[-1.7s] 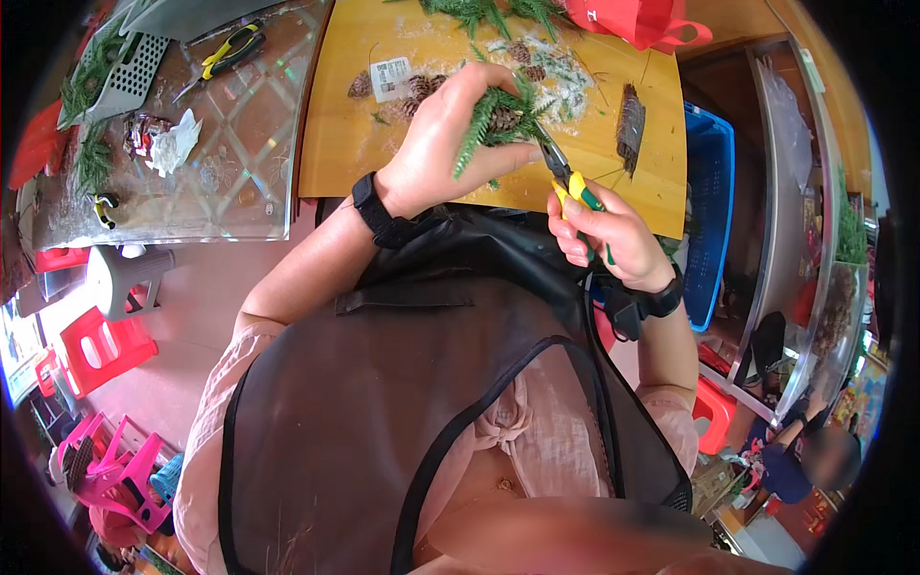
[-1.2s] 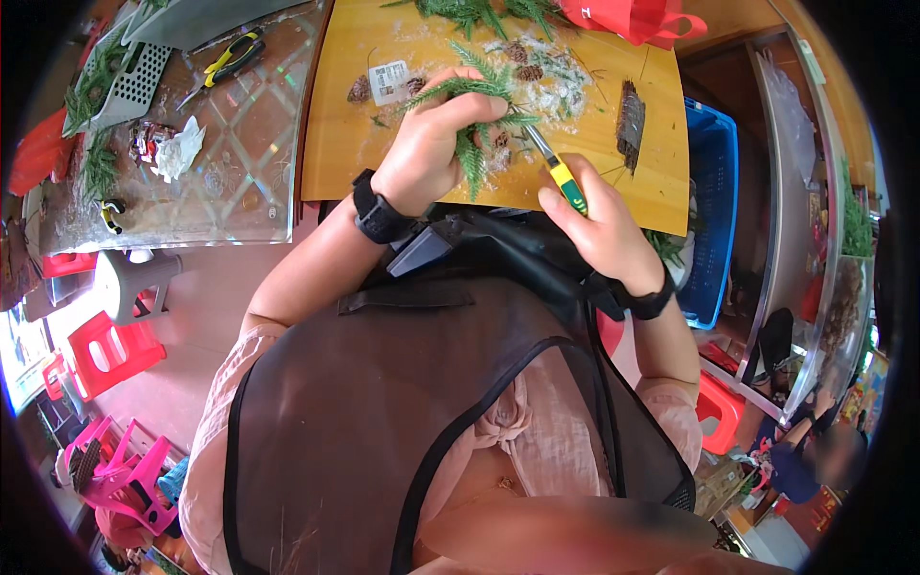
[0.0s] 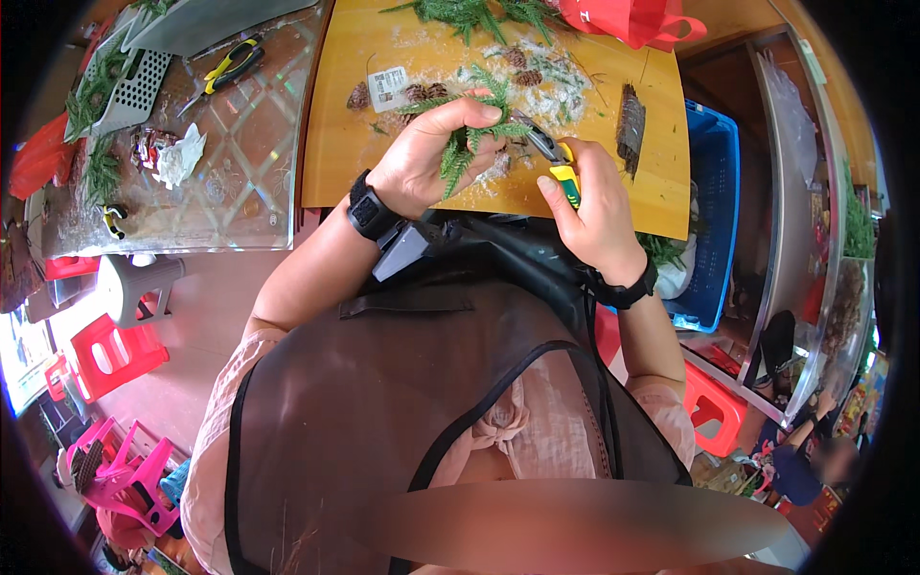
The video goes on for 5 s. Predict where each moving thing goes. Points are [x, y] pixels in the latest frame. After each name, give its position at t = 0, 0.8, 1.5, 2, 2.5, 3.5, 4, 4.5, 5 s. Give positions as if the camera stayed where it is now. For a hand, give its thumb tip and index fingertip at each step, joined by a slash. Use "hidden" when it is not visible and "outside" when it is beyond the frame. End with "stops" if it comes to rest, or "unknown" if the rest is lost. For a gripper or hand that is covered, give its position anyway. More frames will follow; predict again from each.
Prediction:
green and yellow long-nose pliers: [562, 168] [566, 169] [564, 169] [556, 175] [556, 170] [551, 178] [555, 176] [548, 199] [561, 187]
fir sprig and pine cone ornament: [479, 122] [474, 125] [468, 121] [467, 107] [462, 105] [463, 104] [468, 108] [467, 116] [462, 110]
left hand: [487, 115]/[491, 98] [480, 119]/[489, 100] [486, 111]/[482, 92] [499, 115]/[479, 85] [494, 109]/[471, 81] [494, 113]/[468, 78] [501, 118]/[478, 84] [505, 135]/[481, 89] [499, 129]/[464, 82]
right hand: [546, 178]/[566, 144] [550, 178]/[569, 143] [547, 181]/[566, 145] [557, 194]/[534, 200] [537, 191]/[538, 174] [562, 191]/[525, 199] [540, 200]/[531, 193] [562, 218]/[521, 218] [543, 218]/[535, 188]

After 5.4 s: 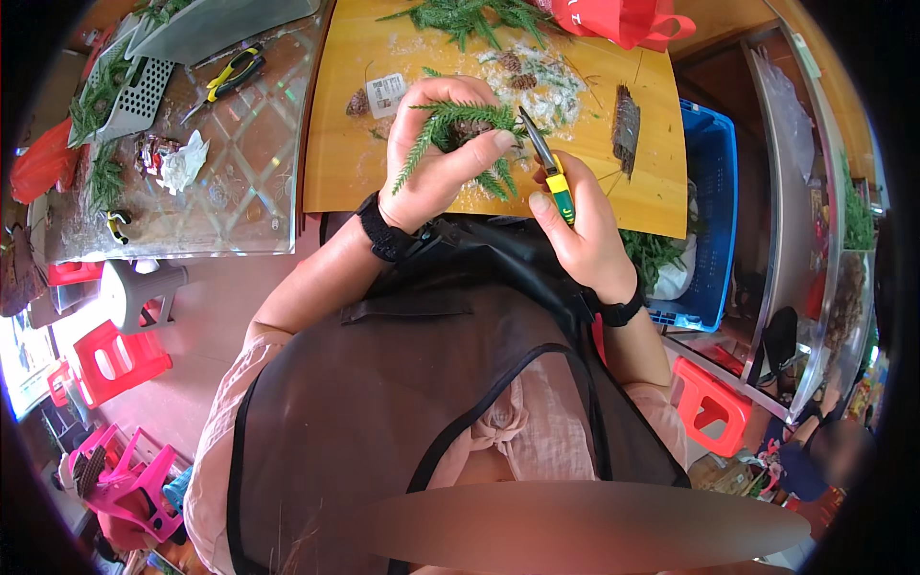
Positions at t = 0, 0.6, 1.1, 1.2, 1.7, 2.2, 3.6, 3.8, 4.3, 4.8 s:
green and yellow long-nose pliers: [555, 185] [553, 182] [549, 175] [546, 176] [535, 175] [528, 177] [606, 172] [614, 183] [611, 199] [611, 202]
fir sprig and pine cone ornament: [463, 126] [462, 122] [462, 123] [462, 123] [463, 114] [464, 113] [481, 123] [484, 130] [463, 156] [462, 172]
left hand: [504, 145]/[473, 102] [499, 132]/[465, 94] [503, 136]/[467, 95] [500, 135]/[464, 96] [497, 126]/[466, 87] [496, 120]/[471, 91] [517, 136]/[503, 99] [518, 151]/[504, 106] [501, 179]/[488, 130] [500, 196]/[482, 141]

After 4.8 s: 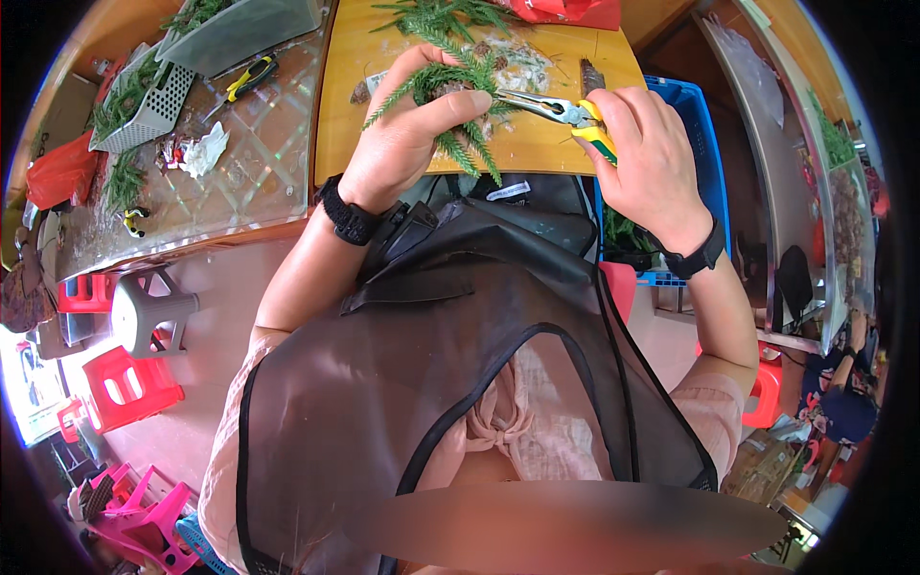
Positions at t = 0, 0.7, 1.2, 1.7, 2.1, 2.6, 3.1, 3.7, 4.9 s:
green and yellow long-nose pliers: [581, 117] [582, 119] [587, 101] [573, 102] [531, 119] hidden hidden hidden [527, 113]
fir sprig and pine cone ornament: [448, 89] [446, 93] [459, 104] [449, 93] [468, 92] [468, 115] [485, 107] [485, 96] hidden
left hand: [480, 100]/[461, 68] [479, 104]/[461, 74] [477, 89]/[475, 76] [454, 80]/[449, 62] [461, 88]/[454, 61] [464, 88]/[459, 54] [468, 110]/[478, 94] [472, 107]/[484, 97] [435, 92]/[448, 92]

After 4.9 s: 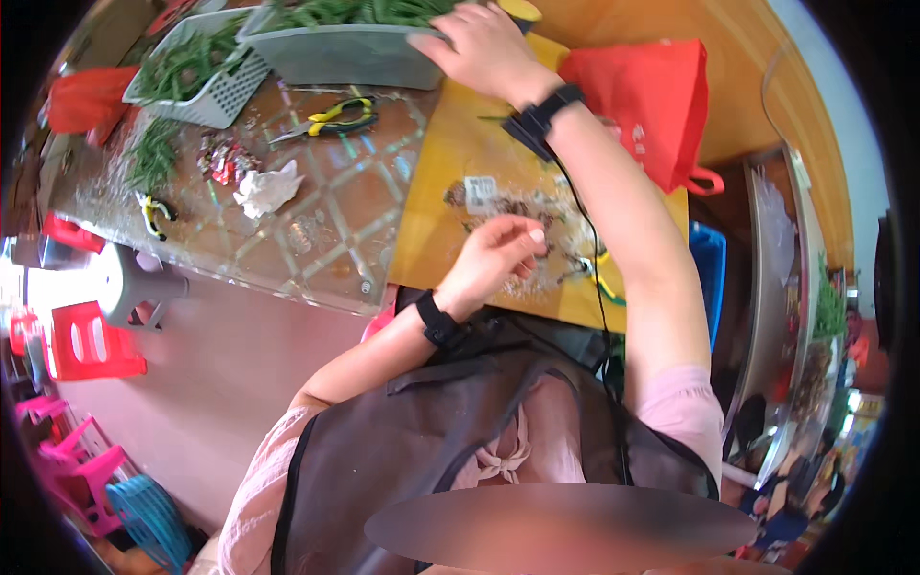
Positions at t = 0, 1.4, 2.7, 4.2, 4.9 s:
small brown pine cone: hidden [584, 201] hidden [565, 278] [564, 273]
thin brown wire: hidden hidden [631, 302] [623, 311] [574, 264]
left hand: [537, 235]/[543, 232] [521, 217]/[525, 222] [558, 265]/[563, 258] [563, 261]/[574, 265] [554, 260]/[567, 253]
right hand: [437, 44]/[445, 24] [588, 207]/[591, 195] [623, 322]/[641, 298] [630, 310]/[633, 307] [567, 278]/[577, 267]

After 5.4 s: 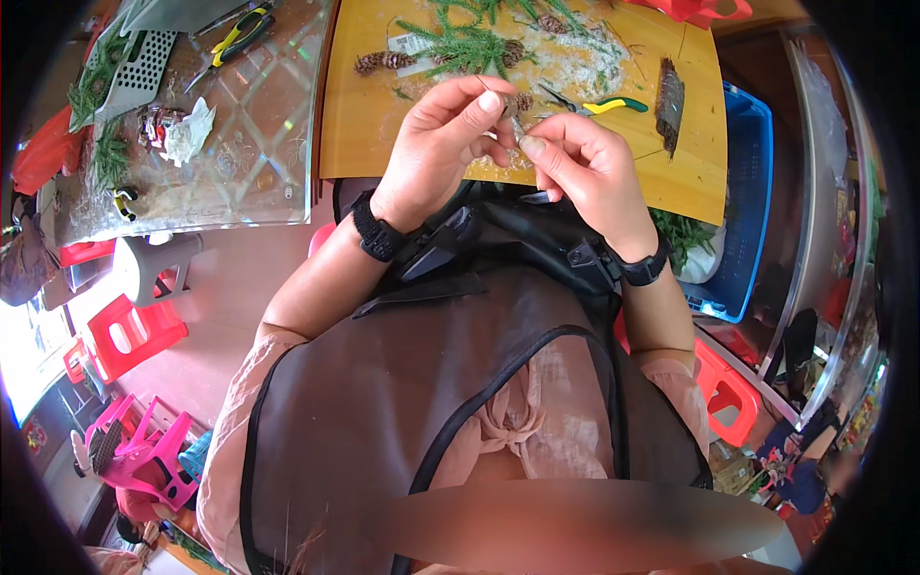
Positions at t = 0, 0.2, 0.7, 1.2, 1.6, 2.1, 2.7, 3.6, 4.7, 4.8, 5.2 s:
green and yellow long-nose pliers: [586, 112] [586, 112] [586, 112] [586, 112] [586, 112] [586, 112] [586, 112] [586, 112] [592, 112] [616, 102] [586, 95]
small brown pine cone: [505, 115] [505, 120] [513, 122] [503, 125] [509, 139] [514, 146] [520, 154] [539, 144] [495, 117] [498, 114] [512, 149]
thin brown wire: [517, 128] [520, 129] [526, 128] [523, 133] [534, 135] [540, 137] [539, 139] [545, 131] [520, 91] [522, 87] [538, 130]
left hand: [485, 96]/[508, 90] [486, 97]/[516, 96] [491, 105]/[520, 98] [481, 98]/[515, 99] [494, 112]/[523, 122] [505, 120]/[529, 130] [514, 148]/[517, 142] [521, 134]/[540, 124] [483, 102]/[505, 93] [482, 101]/[503, 90] [499, 133]/[527, 122]
right hand: [531, 147]/[529, 152] [536, 145]/[533, 146] [538, 147]/[539, 144] [538, 151]/[539, 148] [560, 140]/[558, 127] [562, 150]/[559, 140] [559, 144]/[563, 126] [560, 129]/[561, 124] [606, 144]/[619, 133] [618, 135]/[631, 125] [615, 136]/[595, 135]

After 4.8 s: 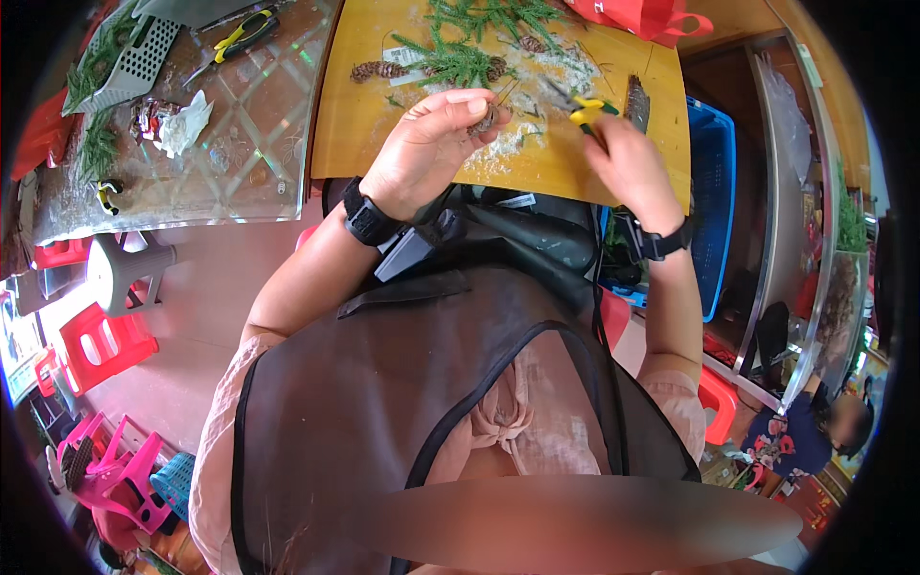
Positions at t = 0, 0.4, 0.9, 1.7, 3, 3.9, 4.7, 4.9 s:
green and yellow long-nose pliers: [585, 112] [561, 102] [553, 102] [541, 146] [563, 150] [574, 149] [561, 153] [559, 155]
small brown pine cone: [483, 118] [497, 146] [494, 155] [464, 114] [482, 114] stops
thin brown wire: [505, 95] [520, 130] [503, 114] [478, 93] [491, 95] [489, 88] [491, 94] [488, 96]
left hand: [469, 106]/[487, 97] [486, 132]/[511, 123] [483, 132]/[515, 132] [457, 94]/[467, 88] [469, 101]/[492, 95] [461, 101]/[486, 95] [463, 101]/[483, 91] [472, 106]/[489, 96]
right hand: [586, 141]/[598, 133] [587, 135]/[568, 136] [566, 124]/[517, 107] [540, 171]/[550, 129] [563, 169]/[573, 134] [572, 170]/[583, 135] [564, 173]/[572, 138] [561, 175]/[570, 140]

